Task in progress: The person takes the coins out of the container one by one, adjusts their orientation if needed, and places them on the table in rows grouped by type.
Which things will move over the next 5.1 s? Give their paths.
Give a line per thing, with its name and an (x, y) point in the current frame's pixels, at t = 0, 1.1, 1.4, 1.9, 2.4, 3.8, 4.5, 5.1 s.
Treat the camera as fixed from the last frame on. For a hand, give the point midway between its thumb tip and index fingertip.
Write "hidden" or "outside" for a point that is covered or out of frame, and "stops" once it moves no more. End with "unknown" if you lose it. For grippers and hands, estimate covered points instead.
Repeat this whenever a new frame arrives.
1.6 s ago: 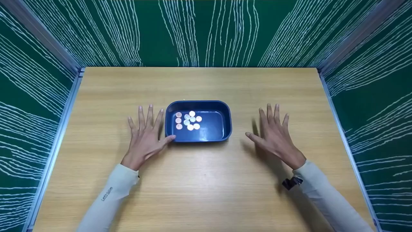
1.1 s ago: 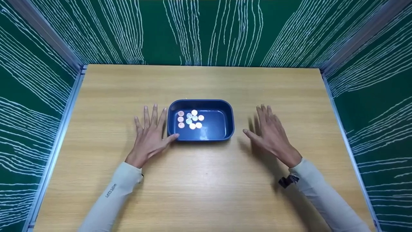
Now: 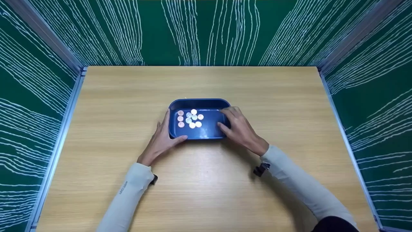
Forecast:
copper coin: (200, 117) (200, 117) (200, 117) (201, 117) (201, 118) (222, 119) (239, 118) (242, 123)
right hand: (227, 116) (210, 116) (209, 116) (209, 116) (209, 116) (231, 119) (246, 117) (251, 122)

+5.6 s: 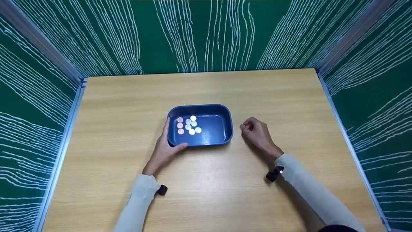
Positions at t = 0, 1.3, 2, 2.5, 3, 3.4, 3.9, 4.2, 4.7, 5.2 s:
silver coin: (198, 130) (198, 130) (198, 130) (198, 130) (198, 130) (198, 130) (198, 130) (199, 130) (202, 130) (210, 125)
right hand: (251, 126) (247, 121) (230, 121) (217, 124) (211, 126) (207, 128) (205, 129) (207, 129) (209, 126) (220, 123)

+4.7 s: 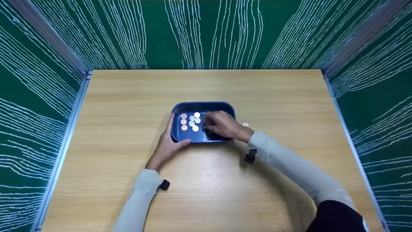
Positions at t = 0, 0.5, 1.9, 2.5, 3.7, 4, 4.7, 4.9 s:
silver coin: (206, 127) (214, 122) (243, 130) stops
right hand: (213, 124) (224, 121) (252, 129) (254, 133) (253, 126) (251, 124) (235, 122) (230, 121)

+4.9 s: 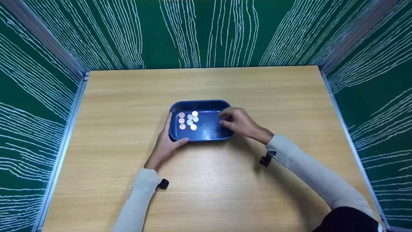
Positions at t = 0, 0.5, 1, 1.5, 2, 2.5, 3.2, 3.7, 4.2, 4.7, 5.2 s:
silver coin: (193, 127) (193, 127) (193, 127) (193, 127) (193, 128) (193, 128) (205, 125) (216, 125) (227, 119) (241, 118) (248, 127)
right hand: (227, 119) (217, 120) (207, 124) (202, 126) (202, 127) (202, 127) (213, 123) (224, 123) (237, 118) (251, 117) (258, 125)

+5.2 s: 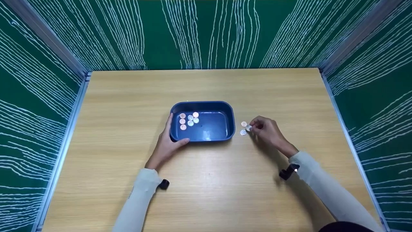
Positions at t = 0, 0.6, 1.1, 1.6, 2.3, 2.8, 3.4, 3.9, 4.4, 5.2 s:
right hand: (259, 126) (259, 131) (260, 131) (257, 127) (244, 116) (230, 116) (217, 119) (210, 119) (203, 119) (204, 121)

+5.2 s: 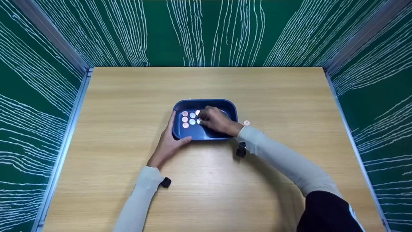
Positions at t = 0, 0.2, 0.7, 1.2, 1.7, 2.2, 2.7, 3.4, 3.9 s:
silver coin: (199, 121) (199, 122) (203, 123) (209, 125) (219, 123) (229, 119) (241, 119) (254, 126) (257, 129)
right hand: (207, 119) (207, 120) (210, 122) (217, 124) (226, 121) (238, 117) (250, 117) (264, 124) (267, 128)

